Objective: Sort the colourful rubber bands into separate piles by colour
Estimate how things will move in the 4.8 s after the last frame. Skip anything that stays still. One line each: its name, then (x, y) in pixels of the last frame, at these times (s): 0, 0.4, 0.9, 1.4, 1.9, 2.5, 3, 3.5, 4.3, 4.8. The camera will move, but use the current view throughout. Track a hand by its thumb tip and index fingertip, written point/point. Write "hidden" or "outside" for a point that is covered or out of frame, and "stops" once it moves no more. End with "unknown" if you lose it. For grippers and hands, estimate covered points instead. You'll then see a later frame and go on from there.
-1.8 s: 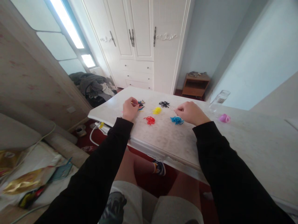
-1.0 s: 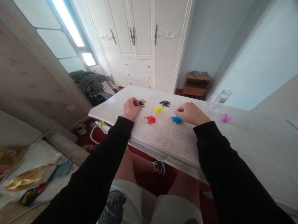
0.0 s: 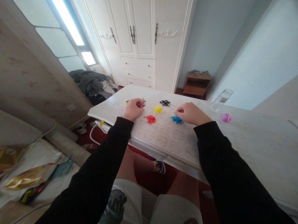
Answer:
small bunch of mixed-colour rubber bands: (142, 106) (140, 109) (141, 110) (167, 97) (170, 100) (169, 101) (169, 97) (169, 98) (169, 101) (169, 98)
left hand: (141, 110)/(142, 107) (139, 113)/(140, 110) (139, 112)/(140, 111) (169, 100)/(167, 94) (171, 102)/(170, 99) (171, 102)/(170, 99) (170, 99)/(168, 96) stops
right hand: (176, 113)/(179, 119) (176, 113)/(178, 119) (177, 109)/(178, 115) (181, 102)/(180, 105) (172, 106)/(170, 105) (172, 107)/(169, 106) (168, 110)/(165, 109) (161, 117)/(157, 114) (169, 110)/(167, 106) (156, 122)/(153, 123)

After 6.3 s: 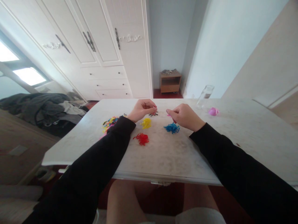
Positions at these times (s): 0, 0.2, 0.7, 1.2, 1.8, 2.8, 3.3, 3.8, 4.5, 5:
left hand: (159, 111)/(155, 109) (158, 111)/(155, 109) (158, 110)/(155, 109) (155, 108)/(152, 109) (153, 106)/(151, 110) (135, 105)/(138, 106) (141, 104)/(142, 103) (139, 101)/(140, 108) (141, 99)/(144, 101) (135, 105)/(138, 105)
right hand: (167, 110)/(175, 122) (166, 113)/(177, 123) (165, 113)/(175, 122) (162, 115)/(171, 126) (163, 123)/(161, 129) (170, 126)/(167, 129) (174, 124)/(173, 126) (159, 120)/(158, 123) (175, 123)/(171, 125) (166, 111)/(157, 110)

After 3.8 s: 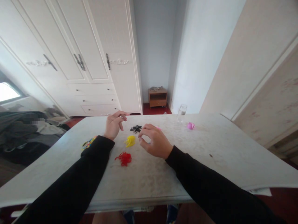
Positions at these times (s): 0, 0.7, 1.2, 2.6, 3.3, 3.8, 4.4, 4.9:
left hand: (123, 120)/(123, 126) (125, 118)/(128, 120) (119, 124)/(122, 123) (104, 139)/(105, 140) (102, 137)/(100, 138) (101, 140)/(100, 139) (102, 147)/(104, 146) (101, 149)/(105, 148)
right hand: (141, 138)/(140, 141) (155, 140)/(151, 143) (146, 129)/(138, 129) (160, 121)/(156, 112) (158, 124)/(155, 116) (157, 125)/(153, 118) (155, 127)/(152, 121) (154, 128)/(150, 123)

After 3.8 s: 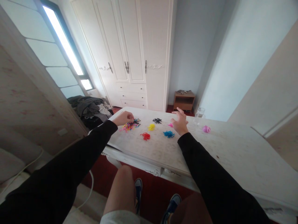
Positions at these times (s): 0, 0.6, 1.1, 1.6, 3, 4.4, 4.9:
small bunch of black, pink and yellow rubber bands: hidden hidden (136, 124) (136, 125) (146, 119) (154, 112) (154, 113)
left hand: (134, 121)/(133, 121) (133, 126)/(134, 126) (132, 127)/(134, 127) (132, 127)/(134, 129) (148, 122)/(145, 120) (155, 114)/(152, 113) (154, 115)/(152, 113)
right hand: (173, 120)/(171, 114) (171, 121)/(170, 116) (170, 122)/(168, 118) (169, 123)/(167, 119) (167, 124)/(165, 122) (160, 130)/(155, 128) (171, 121)/(168, 122)

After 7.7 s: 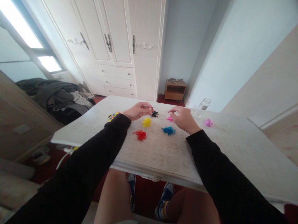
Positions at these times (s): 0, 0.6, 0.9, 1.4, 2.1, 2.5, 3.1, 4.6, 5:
small bunch of black, pink and yellow rubber bands: (152, 109) (153, 113) (154, 113) (152, 113) (155, 114) (150, 111) hidden hidden hidden
left hand: (152, 111)/(151, 108) (153, 115)/(152, 113) (153, 115)/(152, 114) (153, 119)/(152, 113) (155, 117)/(155, 115) (152, 113)/(150, 112) (153, 112)/(152, 118) (152, 117)/(151, 119) (152, 117)/(151, 118)
right hand: (171, 113)/(167, 115) (157, 124)/(151, 118) (157, 122)/(152, 116) (161, 117)/(156, 114) (159, 120)/(155, 116) (161, 119)/(157, 114) (160, 120)/(156, 119) (158, 123)/(155, 122) (158, 123)/(156, 123)

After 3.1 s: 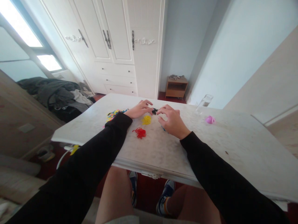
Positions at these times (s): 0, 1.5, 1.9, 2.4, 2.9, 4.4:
left hand: (153, 110)/(152, 115) (152, 114)/(151, 116) (152, 114)/(151, 116) (133, 99)/(132, 101) (114, 112)/(112, 114) (112, 117)/(110, 115)
right hand: (159, 117)/(156, 116) (158, 120)/(155, 120) (158, 121)/(156, 120) (165, 115)/(162, 116) (165, 115)/(163, 117) (164, 118)/(162, 120)

